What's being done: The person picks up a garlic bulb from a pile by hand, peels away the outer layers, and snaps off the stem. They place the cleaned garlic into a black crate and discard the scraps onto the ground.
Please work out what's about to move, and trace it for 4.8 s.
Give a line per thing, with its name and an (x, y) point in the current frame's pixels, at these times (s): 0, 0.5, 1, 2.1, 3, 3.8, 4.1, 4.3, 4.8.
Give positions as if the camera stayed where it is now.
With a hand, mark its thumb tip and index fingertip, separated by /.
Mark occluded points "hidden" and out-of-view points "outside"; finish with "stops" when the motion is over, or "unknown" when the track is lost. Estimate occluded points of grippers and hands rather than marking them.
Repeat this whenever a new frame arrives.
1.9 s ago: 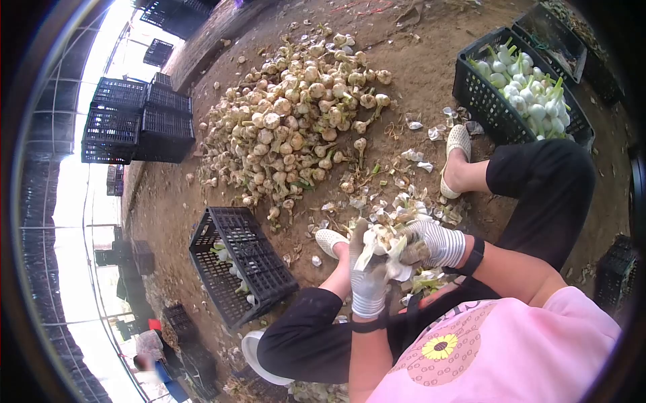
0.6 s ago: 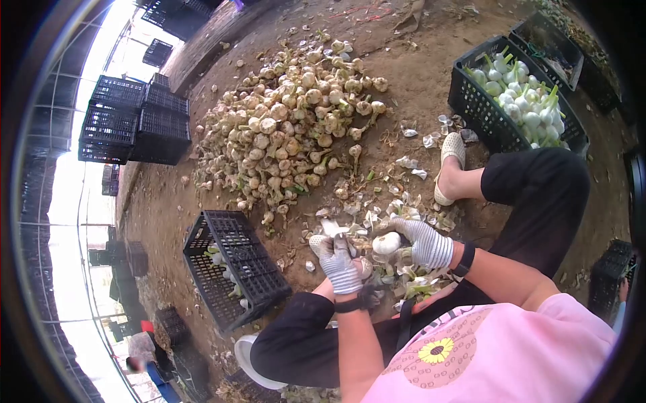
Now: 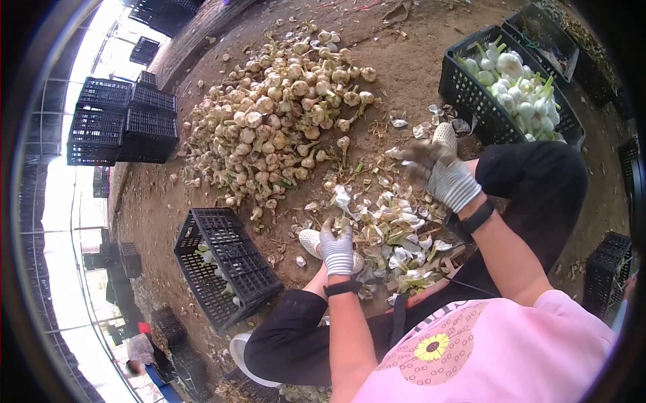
garlic bulb with green stem: hidden hidden hidden (380, 208) (361, 240) (349, 247) (377, 224) (380, 229) (368, 225)
left hand: (348, 225)/(333, 219) (412, 246)/(404, 220) (339, 202)/(328, 199) (395, 216)/(366, 188) (377, 238)/(361, 224) (326, 254)/(334, 224) (372, 239)/(354, 222) (364, 232)/(362, 228) (331, 229)/(334, 226)
right hand: (440, 139)/(414, 144) (404, 172)/(393, 168) (393, 191)/(383, 191) (384, 198)/(382, 193) (379, 236)/(373, 230) (377, 239)/(369, 217) (378, 237)/(368, 219) (381, 242)/(370, 223) (378, 235)/(369, 232)

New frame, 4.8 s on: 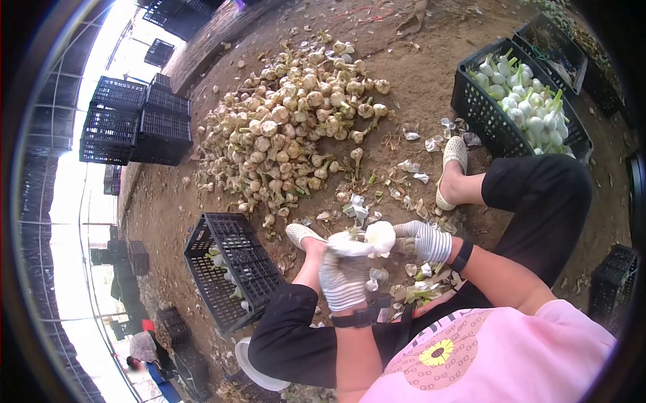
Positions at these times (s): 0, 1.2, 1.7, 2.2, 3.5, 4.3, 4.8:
large garlic bulb with thick stem: hidden (332, 119) (340, 148) (391, 209) (338, 254) (389, 240) (380, 233)
left hand: (343, 240)/(346, 237) (343, 126)/(324, 118) (346, 155)/(330, 146) (406, 227)/(377, 196) (305, 258)/(323, 238) (357, 250)/(356, 246) (287, 262)/(287, 255)
right hand: (388, 247)/(380, 243) (407, 190)/(397, 196) (407, 195)/(402, 191) (400, 199)/(397, 199) (402, 232)/(395, 201) (401, 257)/(378, 231) (393, 234)/(383, 238)

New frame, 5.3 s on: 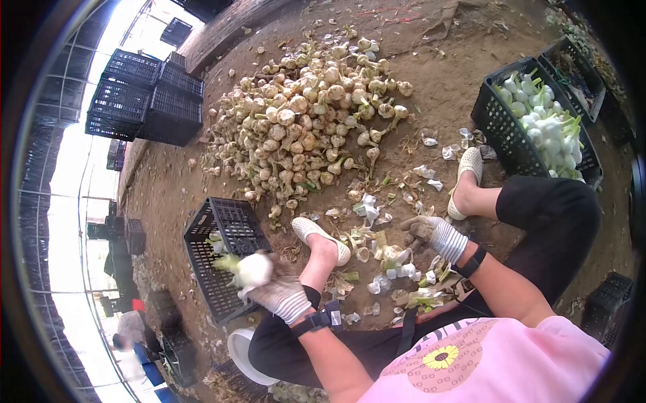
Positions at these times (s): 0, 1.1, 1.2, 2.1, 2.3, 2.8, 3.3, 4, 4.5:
large garlic bulb with thick stem: (253, 269) hidden hidden (225, 270) stops
garlic bulb with long stem: (372, 154) (405, 207) (408, 216) (389, 247) (393, 235) (399, 241) (396, 240) (398, 244) (408, 251)
left hand: (241, 282)/(255, 255) (403, 199)/(399, 191) (415, 214)/(405, 200) (384, 234)/(387, 230) (392, 233)/(395, 226) (404, 249)/(394, 230) (401, 257)/(394, 232) (384, 246)/(385, 241) (353, 244)/(356, 238)
right hand: (410, 228)/(402, 230) (422, 203)/(422, 192) (423, 204)/(423, 199) (403, 251)/(399, 239) (412, 237)/(408, 230) (416, 232)/(413, 227) (410, 254)/(399, 238) (419, 247)/(401, 232) (421, 255)/(405, 249)

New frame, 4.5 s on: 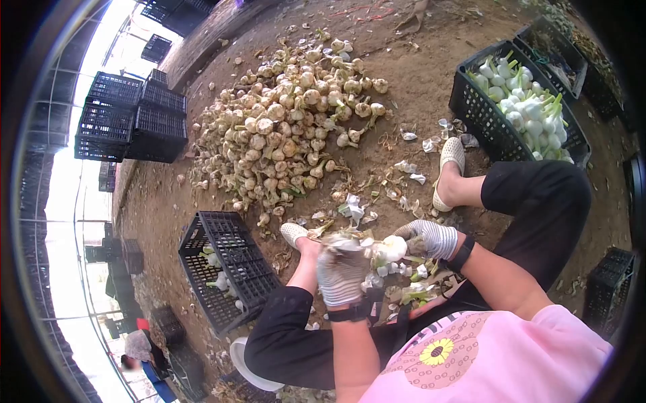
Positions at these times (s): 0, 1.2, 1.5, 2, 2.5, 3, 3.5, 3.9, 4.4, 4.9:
small garlic bulb: (338, 196) (347, 194) (372, 209) (380, 240) (387, 232) (392, 217) (332, 264) (343, 277) (367, 265) (360, 269)
left hand: (332, 245)/(334, 240) (354, 199)/(343, 190) (382, 211)/(367, 199) (384, 256)/(367, 242) (379, 259)/(364, 246) (388, 255)/(378, 243) (349, 270)/(341, 254) (327, 282)/(340, 251) (378, 273)/(353, 257) (361, 269)/(356, 259)
right hand: (401, 251)/(386, 246) (408, 197)/(401, 195) (401, 203)/(397, 199) (377, 227)/(373, 230) (390, 223)/(386, 224) (404, 204)/(399, 207) (389, 241)/(380, 233) (361, 273)/(350, 255) (368, 250)/(366, 246) (374, 266)/(366, 257)

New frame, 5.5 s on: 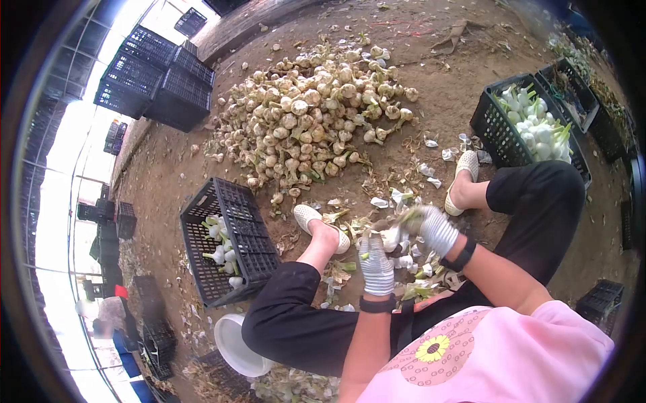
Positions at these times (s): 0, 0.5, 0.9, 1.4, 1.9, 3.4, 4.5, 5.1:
small garlic bulb: (390, 236) (400, 231) (402, 241) (422, 235) hidden hidden hidden hidden
garlic bulb with slender stem: hidden hidden hidden hidden hidden (401, 210) (407, 215) (382, 234)
left hand: (374, 233)/(382, 228) (389, 242)/(383, 224) (385, 241)/(385, 236) (358, 236)/(356, 230) (370, 211)/(361, 204) (393, 237)/(380, 220) (383, 231)/(381, 228) (373, 247)/(359, 232)
right hand: (405, 227)/(402, 222) (401, 240)/(394, 224) (406, 247)/(398, 233) (425, 208)/(395, 224) (469, 168)/(452, 169) (382, 212)/(376, 216) (408, 218)/(402, 214) (389, 240)/(381, 225)

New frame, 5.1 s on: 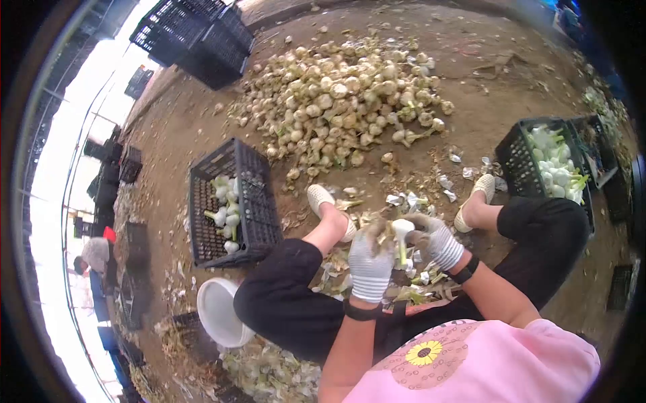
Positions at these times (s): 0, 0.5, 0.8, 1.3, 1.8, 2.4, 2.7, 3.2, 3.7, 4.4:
garlic bulb with slender stem: (402, 229) (413, 227) (409, 222) (426, 208) hidden hidden hidden hidden hidden hidden
round garlic bulb: (356, 158) (356, 158) (356, 158) (356, 158) (356, 158) (405, 181) (425, 208) (411, 214) (406, 222) (393, 234)
left hand: (392, 239)/(381, 221) (387, 230)/(380, 228) (376, 226)/(378, 223) (404, 237)/(405, 239) (364, 180)/(348, 174) (408, 181)/(401, 172) (419, 219)/(407, 198) (409, 230)/(399, 214) (388, 225)/(398, 228) (374, 236)/(380, 216)
right hand: (407, 236)/(401, 220) (428, 228)/(411, 218) (429, 216)/(412, 223) (435, 218)/(426, 216) (442, 207)/(430, 205) (436, 204)/(435, 194) (435, 206)/(430, 204) (401, 206)/(391, 212) (425, 220)/(419, 223) (405, 251)/(399, 222)

